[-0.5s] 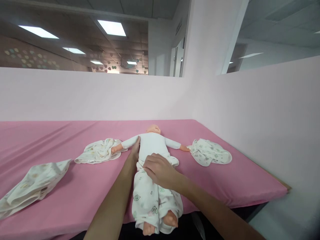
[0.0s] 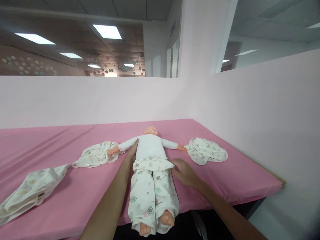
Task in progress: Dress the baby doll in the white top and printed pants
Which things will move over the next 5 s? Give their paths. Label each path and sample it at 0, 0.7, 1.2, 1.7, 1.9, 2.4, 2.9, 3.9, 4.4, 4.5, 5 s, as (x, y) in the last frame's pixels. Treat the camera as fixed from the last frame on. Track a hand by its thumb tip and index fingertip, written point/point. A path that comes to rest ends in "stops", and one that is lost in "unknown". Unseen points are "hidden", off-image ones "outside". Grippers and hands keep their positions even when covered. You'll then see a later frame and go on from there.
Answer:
white pants with green print: (153, 191) (156, 193) (156, 199) (156, 200) (157, 200) (158, 216) (158, 237) hidden outside (190, 222) (208, 181)
right hand: (173, 168)/(173, 172) (167, 189)/(166, 158) (162, 184)/(162, 173) (168, 221)/(167, 177) (168, 199)/(169, 175) (182, 213)/(172, 183) (220, 227)/(187, 177) (197, 121)/(200, 107) (204, 233)/(182, 200) unknown

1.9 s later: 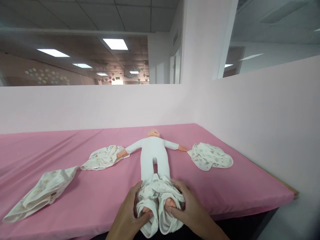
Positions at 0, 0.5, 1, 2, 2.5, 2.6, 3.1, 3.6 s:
white pants with green print: (159, 202) (160, 216) (158, 225) (191, 188) (174, 229) (185, 215) (208, 185) (228, 169)
left hand: (150, 207)/(143, 182) (141, 232)/(148, 203) (114, 223)/(118, 206) (194, 221)/(173, 180) unknown
right hand: (171, 203)/(172, 180) (184, 217)/(175, 187) (219, 230)/(188, 181) (193, 128)/(197, 115) (202, 234)/(183, 203) unknown

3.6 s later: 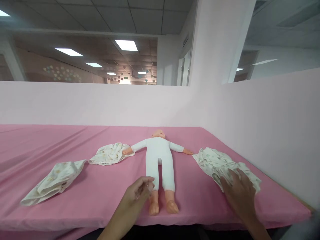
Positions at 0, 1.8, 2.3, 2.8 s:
white top with yellow print: (110, 153) (91, 137) (101, 152) (119, 178)
left hand: (152, 182)/(154, 179) (71, 104)/(68, 102) unknown
right hand: (223, 176)/(228, 169) (182, 173)/(181, 170) (124, 167)/(133, 137) (134, 142)/(134, 148)

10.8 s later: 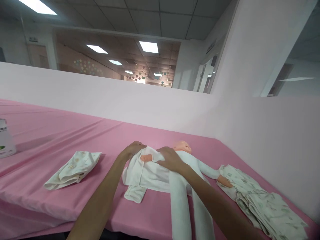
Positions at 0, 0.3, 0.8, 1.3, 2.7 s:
white top with yellow print: (146, 173) (147, 170) (159, 166) (158, 164) (160, 163)
left hand: (147, 145)/(142, 150) (150, 136)/(146, 138) (175, 143)/(178, 138) (149, 164)/(149, 166) (214, 179)/(214, 173)
right hand: (162, 159)/(161, 151) (151, 156)/(150, 152) unknown

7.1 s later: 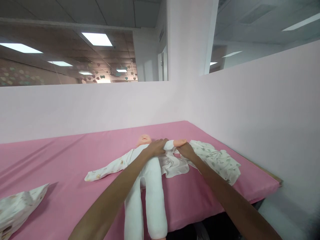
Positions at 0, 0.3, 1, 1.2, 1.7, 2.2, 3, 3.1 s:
white top with yellow print: (173, 164) (172, 167) (177, 162) (179, 161) (174, 164) (167, 161) (162, 162) (162, 161)
left hand: (164, 151)/(168, 144) (169, 151)/(171, 141) (173, 151)/(169, 149) (173, 155)/(170, 153) unknown
right hand: (178, 147)/(177, 146) (166, 154)/(165, 147) (180, 146)/(182, 146) (182, 145)/(182, 145) (170, 149)/(167, 147) (167, 160)/(174, 163) (167, 162)/(164, 162) (163, 159)/(160, 157)

